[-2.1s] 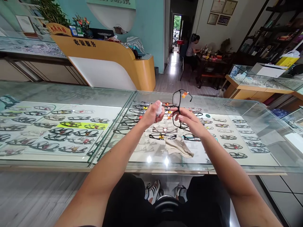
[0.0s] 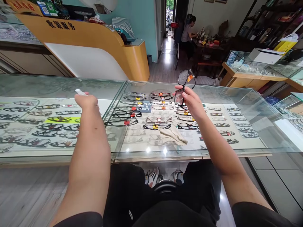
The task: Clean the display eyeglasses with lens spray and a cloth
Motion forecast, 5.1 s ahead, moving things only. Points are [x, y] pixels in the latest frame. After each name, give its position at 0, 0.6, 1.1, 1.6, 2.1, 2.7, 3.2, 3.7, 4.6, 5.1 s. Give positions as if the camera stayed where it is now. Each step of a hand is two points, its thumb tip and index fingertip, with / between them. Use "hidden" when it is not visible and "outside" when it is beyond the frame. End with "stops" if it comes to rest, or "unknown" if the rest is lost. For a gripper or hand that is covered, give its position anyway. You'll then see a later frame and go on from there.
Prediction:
black eyeglasses with orange tag: [182, 88] [184, 87] [184, 87] [186, 85] [173, 97] [164, 105] stops
beige cleaning cloth: [172, 135] [172, 135] [177, 138] [162, 117] [156, 99] [162, 98] [162, 97] [161, 97] [157, 102] [160, 98]
left hand: [101, 87]/[86, 90] [136, 88]/[132, 92] [167, 141]/[166, 140] [168, 106]/[163, 110] [156, 93]/[150, 99] [156, 93]/[156, 101] [161, 96]/[156, 94] [164, 98]/[163, 97] [158, 90]/[159, 100] [165, 99]/[160, 96]
right hand: [182, 93]/[175, 89] [183, 91]/[176, 87] [183, 91]/[176, 87] [184, 91]/[178, 86] [172, 102]/[165, 101] [164, 108]/[159, 111] [165, 108]/[158, 112] [165, 107]/[158, 112] [161, 110]/[156, 116] [164, 106]/[157, 112]

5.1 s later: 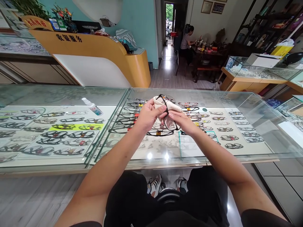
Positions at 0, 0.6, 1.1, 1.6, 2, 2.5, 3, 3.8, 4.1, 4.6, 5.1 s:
black eyeglasses with orange tag: [167, 112] [168, 112] [167, 115] [170, 113] [169, 114] [167, 115] [168, 114] [171, 111] [183, 105] [168, 116] [167, 117]
beige cleaning cloth: [164, 105] [162, 105] [160, 110] [165, 107] [162, 108] [161, 109] [162, 109] [164, 106] [160, 111] [157, 128] [160, 131]
left hand: [170, 107]/[163, 103] [163, 101]/[162, 103] [166, 106]/[161, 106] [167, 107]/[164, 104] [163, 102]/[162, 106] [165, 104]/[161, 108] [167, 107]/[162, 106] [158, 95]/[162, 103] [156, 97]/[161, 102] [159, 111]/[157, 118] [165, 121]/[158, 126]
right hand: [168, 113]/[160, 118] [169, 112]/[162, 118] [165, 118]/[161, 125] [171, 112]/[165, 121] [169, 113]/[165, 123] [167, 115]/[164, 126] [168, 114]/[165, 125] [172, 110]/[167, 120] [182, 111]/[176, 114] [180, 119]/[166, 117] [178, 117]/[166, 113]

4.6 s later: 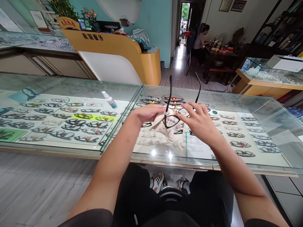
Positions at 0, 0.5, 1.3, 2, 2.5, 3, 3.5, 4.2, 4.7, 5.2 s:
black eyeglasses with orange tag: [179, 115] [178, 115] [184, 108] [186, 107] [185, 107] [185, 108] [188, 106] [186, 107] [185, 108] [183, 104]
beige cleaning cloth: [168, 125] [171, 128] [180, 123] [181, 123] [181, 122] [184, 122] [184, 121] [183, 120] [179, 122] [180, 117]
left hand: [171, 108]/[168, 115] [177, 119]/[169, 123] [185, 117]/[176, 120] [184, 122]/[182, 119] [189, 120]/[185, 116] [185, 112]/[184, 114] [188, 124]/[189, 111] [187, 113]/[185, 114] [188, 114]/[182, 116] [186, 115]/[183, 112]
right hand: [191, 118]/[177, 115] [190, 116]/[177, 111] [185, 109]/[185, 115] [187, 107]/[187, 114] [187, 107]/[185, 112] [187, 107]/[185, 113] [189, 105]/[184, 108] [188, 106]/[183, 108] [186, 107]/[182, 112] [187, 106]/[187, 107]

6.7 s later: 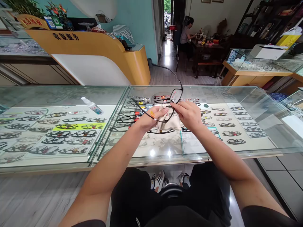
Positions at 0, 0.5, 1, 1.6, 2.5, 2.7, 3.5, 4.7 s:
black eyeglasses with orange tag: [172, 105] [173, 104] [192, 91] [182, 99] [181, 101] [180, 101] [176, 103] [179, 101]
beige cleaning cloth: [169, 120] [166, 119] [167, 110] [167, 107] [170, 112] [170, 113] [171, 115] [175, 114]
left hand: [172, 110]/[169, 115] [171, 106]/[169, 113] [164, 99]/[167, 102] [170, 108]/[171, 105] [172, 107]/[173, 116] [175, 108]/[173, 116] [175, 107]/[174, 113] [179, 116]/[179, 109]
right hand: [175, 107]/[169, 104] [176, 106]/[172, 104] [191, 92]/[191, 97] [182, 98]/[184, 105] [181, 99]/[181, 104] [179, 101]/[180, 105] [176, 104]/[176, 107] [181, 98]/[176, 104]

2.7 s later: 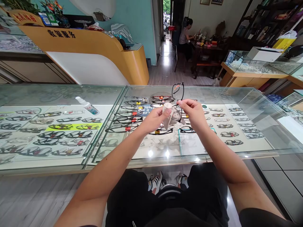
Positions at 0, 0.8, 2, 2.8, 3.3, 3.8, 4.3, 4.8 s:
black eyeglasses with orange tag: [178, 102] [174, 104] [177, 102] [172, 106] stops
left hand: [173, 109]/[171, 117] [173, 108]/[172, 113] [177, 117]/[177, 110] [173, 109]/[172, 113] [176, 115]/[174, 111] [179, 121]/[176, 109] [171, 108]/[173, 112] [171, 107]/[170, 113]
right hand: [177, 101]/[178, 106] [174, 105]/[174, 108] [178, 99]/[174, 105] [172, 107]/[172, 112] [172, 107]/[172, 110] [175, 104]/[174, 107] stops

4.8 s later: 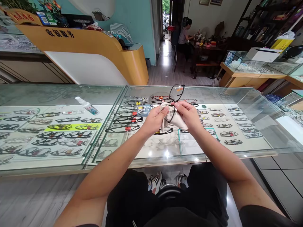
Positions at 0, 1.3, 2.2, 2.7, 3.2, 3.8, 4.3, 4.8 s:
black eyeglasses with orange tag: [174, 104] [168, 113] [163, 122] [162, 125] [168, 112] [171, 117] stops
beige cleaning cloth: [171, 117] [160, 115] [155, 119] [154, 122] [159, 110] [162, 116] stops
left hand: [172, 107]/[170, 113] [162, 103]/[164, 111] [160, 111]/[158, 115] [160, 117]/[157, 119] [165, 107]/[162, 106] [172, 115]/[166, 113] [171, 108]/[163, 114] [173, 115]/[167, 113]
right hand: [174, 104]/[173, 106] [172, 116]/[165, 114] [166, 124]/[159, 124] [165, 125]/[158, 127] [170, 113]/[170, 115] [170, 115]/[172, 119] [170, 115]/[174, 119] [169, 116]/[174, 121]

